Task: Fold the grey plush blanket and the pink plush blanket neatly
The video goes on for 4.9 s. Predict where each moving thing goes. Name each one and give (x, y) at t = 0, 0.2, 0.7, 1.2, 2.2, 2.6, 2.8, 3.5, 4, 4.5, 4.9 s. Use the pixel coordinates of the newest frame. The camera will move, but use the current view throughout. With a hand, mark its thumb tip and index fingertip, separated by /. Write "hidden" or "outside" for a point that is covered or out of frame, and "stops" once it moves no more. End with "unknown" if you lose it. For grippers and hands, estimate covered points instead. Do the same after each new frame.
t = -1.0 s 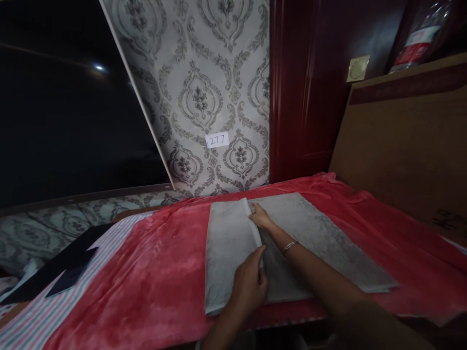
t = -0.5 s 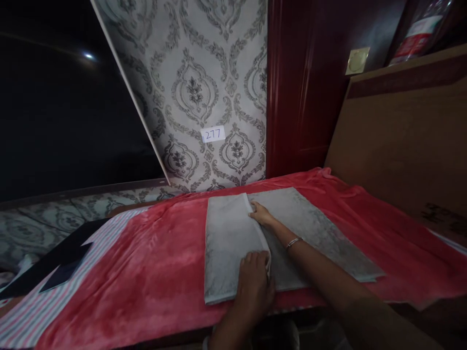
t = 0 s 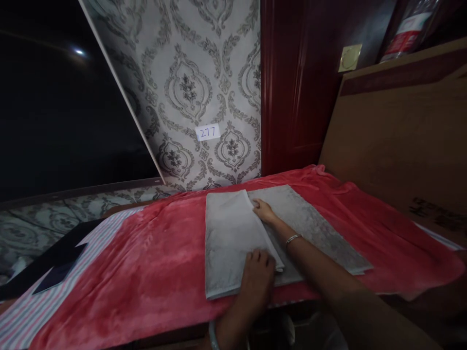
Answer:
left hand: (269, 266)/(272, 263) (270, 271)/(275, 270) (273, 276)/(276, 273) unknown
right hand: (253, 209)/(249, 198) (251, 212)/(250, 205) (253, 216)/(253, 212) (244, 233)/(241, 219) (233, 206)/(235, 198) (239, 208)/(243, 198) (250, 216)/(250, 206) (243, 245)/(244, 225) (252, 259)/(250, 237) (235, 265)/(228, 247) (240, 277)/(228, 260)

